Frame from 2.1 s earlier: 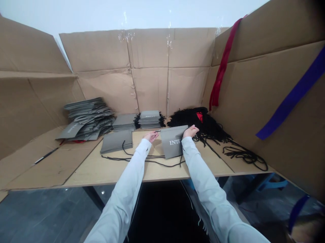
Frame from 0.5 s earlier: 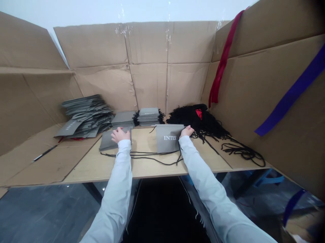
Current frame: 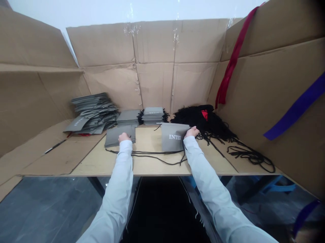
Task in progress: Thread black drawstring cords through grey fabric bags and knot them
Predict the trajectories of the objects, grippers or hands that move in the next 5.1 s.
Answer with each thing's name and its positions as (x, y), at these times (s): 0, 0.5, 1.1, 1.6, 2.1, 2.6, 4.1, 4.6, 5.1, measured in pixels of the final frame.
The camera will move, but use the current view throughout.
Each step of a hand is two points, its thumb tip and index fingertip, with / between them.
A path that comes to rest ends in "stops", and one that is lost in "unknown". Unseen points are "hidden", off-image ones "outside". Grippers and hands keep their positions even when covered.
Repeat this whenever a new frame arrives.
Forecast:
black drawstring cord: (140, 151) (145, 146) (152, 149) (152, 147) (152, 146) stops
left hand: (130, 138)/(128, 137) (149, 130)/(148, 128) (157, 126)/(156, 126) stops

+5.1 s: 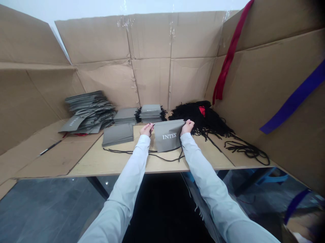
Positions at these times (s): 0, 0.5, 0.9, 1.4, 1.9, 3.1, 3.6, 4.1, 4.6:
grey INTEX fabric bag: (168, 136) (169, 136) (169, 138) (169, 138) (170, 138) (175, 141) (172, 143) (171, 143) (169, 143)
long white threading needle: (153, 124) (154, 124) (154, 126) (169, 123) (184, 120) (190, 122) (193, 124) (198, 125) (200, 127)
black drawstring cord: (181, 153) (181, 153) (181, 153) (181, 153) (183, 153) (187, 155) (189, 148) stops
black drawstring cord: (150, 142) (150, 137) (150, 137) (151, 140) (152, 139) (151, 151) (149, 145) (150, 140) (148, 139)
left hand: (153, 124)/(152, 124) (150, 123)/(151, 123) (151, 123)/(151, 125) (155, 123)/(150, 127) (158, 129)/(149, 129) (162, 133)/(159, 124) (158, 134)/(157, 129) (157, 133)/(156, 129) (155, 132)/(154, 128)
right hand: (190, 120)/(188, 122) (190, 120)/(189, 122) (188, 120)/(187, 122) (188, 120)/(186, 122) (190, 116)/(189, 119) (201, 120)/(199, 121) (210, 122)/(208, 123) (221, 124)/(218, 124) (226, 130)/(224, 130)

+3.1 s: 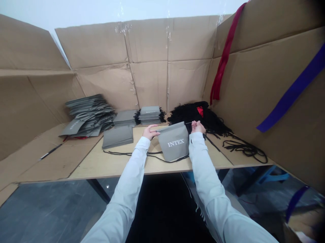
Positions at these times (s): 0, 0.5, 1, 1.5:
long white threading needle: (188, 123) (191, 125) (196, 125) (198, 128)
black drawstring cord: (186, 155) (188, 148) stops
black drawstring cord: (150, 153) (149, 147) (150, 142) (148, 140)
left hand: (161, 134)/(158, 126) (157, 135)/(156, 130) (156, 135)/(155, 130) (154, 134)/(153, 130)
right hand: (199, 120)/(197, 121) (208, 123)/(206, 123) (219, 123)/(216, 124) (224, 130)/(222, 129)

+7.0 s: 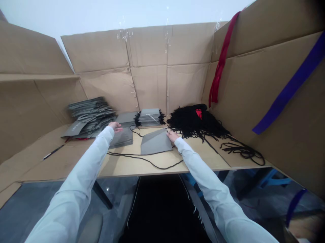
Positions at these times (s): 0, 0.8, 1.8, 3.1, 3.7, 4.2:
long white threading needle: (155, 119) (188, 114) (183, 114) (178, 115) (174, 114) (169, 125)
black drawstring cord: hidden (175, 136) (174, 137) (166, 127) (160, 134) (160, 139)
right hand: (167, 133)/(167, 136) (183, 127)/(179, 131) (181, 122)/(179, 123) (171, 114)/(166, 115) (163, 122)/(158, 126) (166, 129)/(164, 134)

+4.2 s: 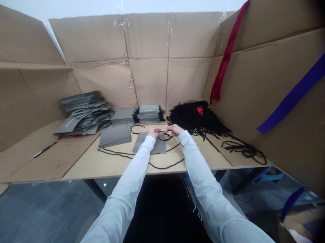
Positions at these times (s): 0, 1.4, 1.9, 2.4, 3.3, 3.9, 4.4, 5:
long white threading needle: (170, 123) (161, 126) (170, 127) (171, 126) (173, 126) (177, 125) (175, 128) (175, 132)
right hand: (166, 127)/(164, 132) (170, 134)/(172, 133) (162, 129)/(163, 125) (165, 125)/(163, 125) (165, 125)/(163, 127) (169, 125)/(167, 127) (167, 127)/(164, 128) (159, 132)/(157, 130)

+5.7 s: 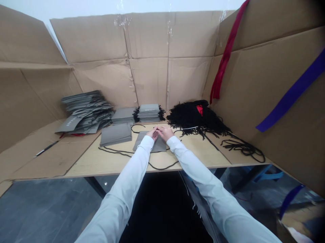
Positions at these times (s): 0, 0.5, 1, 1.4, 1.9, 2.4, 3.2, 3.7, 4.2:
grey INTEX fabric bag: (152, 142) (152, 142) (151, 142) (154, 144) (160, 135) (167, 135) (169, 131) stops
long white threading needle: (179, 129) (187, 128) (186, 129) (186, 130) (187, 123) (194, 112) (196, 107) (201, 100) (201, 94)
black drawstring cord: (133, 127) (133, 127) (133, 127) (133, 127) (136, 128) (140, 130) (148, 134) hidden hidden
black drawstring cord: (159, 130) (167, 134) (168, 135) (168, 136) (164, 126) (165, 124) (166, 118) (167, 114) (167, 115)
left hand: (157, 127)/(157, 128) (162, 130)/(161, 129) (160, 134)/(160, 131) (163, 135)/(163, 134) (161, 120)/(159, 117) (163, 119)/(161, 117) (164, 116)/(161, 115) (165, 117)/(162, 115) (165, 118)/(163, 116)
right hand: (157, 131)/(156, 129) (166, 127)/(163, 127) unknown

